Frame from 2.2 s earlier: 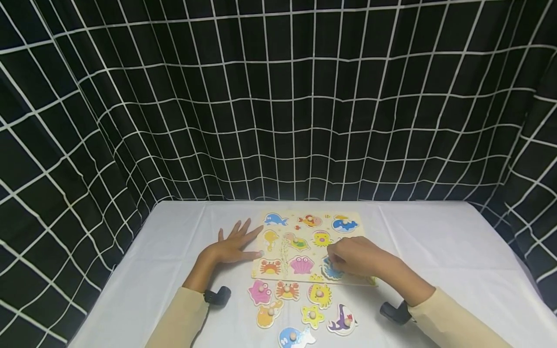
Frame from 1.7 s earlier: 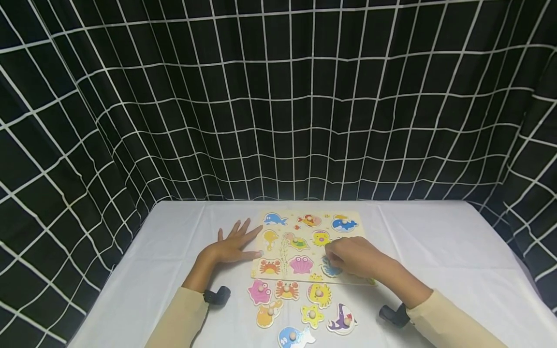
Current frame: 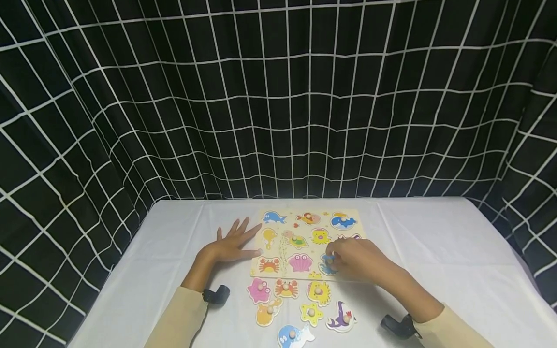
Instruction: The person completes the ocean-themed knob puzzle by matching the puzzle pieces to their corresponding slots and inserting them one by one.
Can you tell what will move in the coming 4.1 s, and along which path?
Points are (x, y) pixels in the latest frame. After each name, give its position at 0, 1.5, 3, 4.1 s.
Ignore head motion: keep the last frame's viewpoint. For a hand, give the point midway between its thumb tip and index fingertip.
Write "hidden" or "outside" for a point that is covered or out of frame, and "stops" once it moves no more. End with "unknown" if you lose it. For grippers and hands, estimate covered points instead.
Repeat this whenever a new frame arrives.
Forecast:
purple shark puzzle piece: (341, 318) (342, 321) (353, 273) (350, 243)
right hand: (337, 253) (352, 309) (362, 269) (359, 239)

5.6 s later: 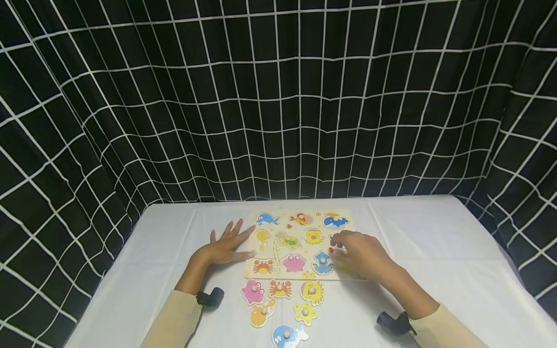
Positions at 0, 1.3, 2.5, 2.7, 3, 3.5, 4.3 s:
yellow pufferfish puzzle piece: (312, 292) (312, 292) (325, 296) (325, 297) (327, 296) (328, 292) (325, 266)
right hand: (339, 244) (320, 280) (334, 285) (333, 285) (333, 285) (335, 279) (333, 257)

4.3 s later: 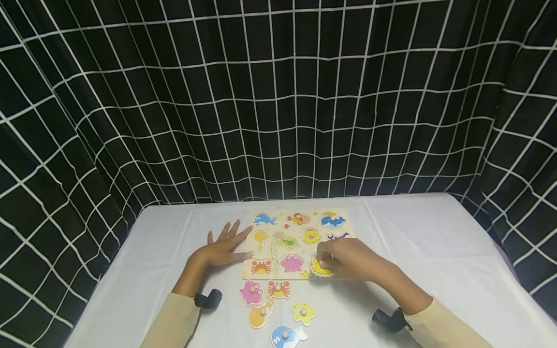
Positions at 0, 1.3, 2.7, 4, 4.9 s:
yellow pufferfish puzzle piece: (323, 265) (311, 237) stops
right hand: (331, 256) (319, 229) (315, 226) (311, 282) (313, 301)

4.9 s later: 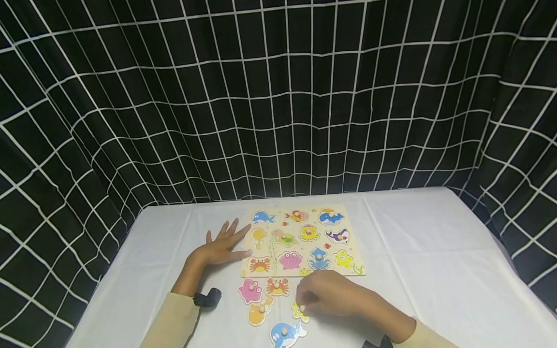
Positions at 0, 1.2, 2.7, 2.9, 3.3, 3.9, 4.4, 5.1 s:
yellow starfish puzzle piece: (302, 310) (305, 305) (306, 279) (312, 271) (327, 261) (346, 258) stops
right hand: (312, 297) (314, 292) (317, 270) (323, 263) (337, 256) (353, 252) (353, 252) (349, 250)

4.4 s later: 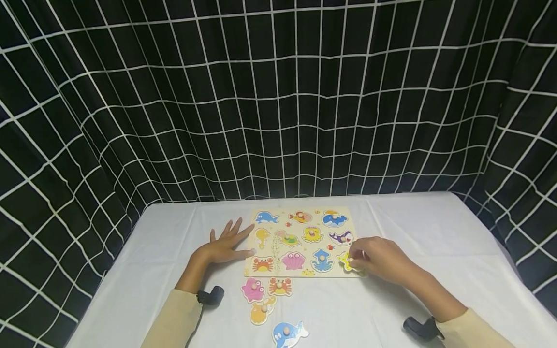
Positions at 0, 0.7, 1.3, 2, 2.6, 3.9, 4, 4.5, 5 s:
right hand: (357, 254) (352, 253) (351, 253) (352, 255) (340, 262) (293, 323) (292, 322) (298, 317) (301, 314)

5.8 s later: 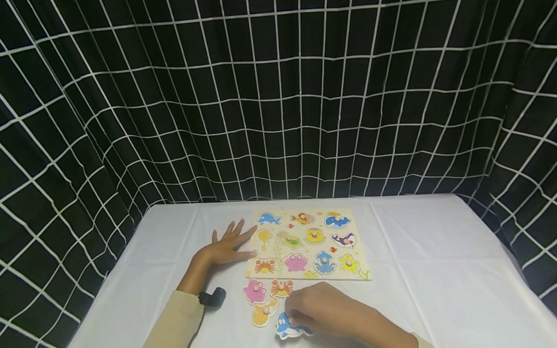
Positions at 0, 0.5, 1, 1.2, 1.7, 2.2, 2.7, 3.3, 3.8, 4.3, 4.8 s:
light blue whale puzzle piece: (292, 325) (293, 313) (290, 294) (288, 287) (282, 274) (276, 259) (271, 246) (268, 224) (270, 218) stops
right hand: (299, 306) (302, 297) (301, 280) (299, 273) (296, 261) (286, 248) (282, 238) (281, 218) (284, 211) (282, 210) (279, 210)

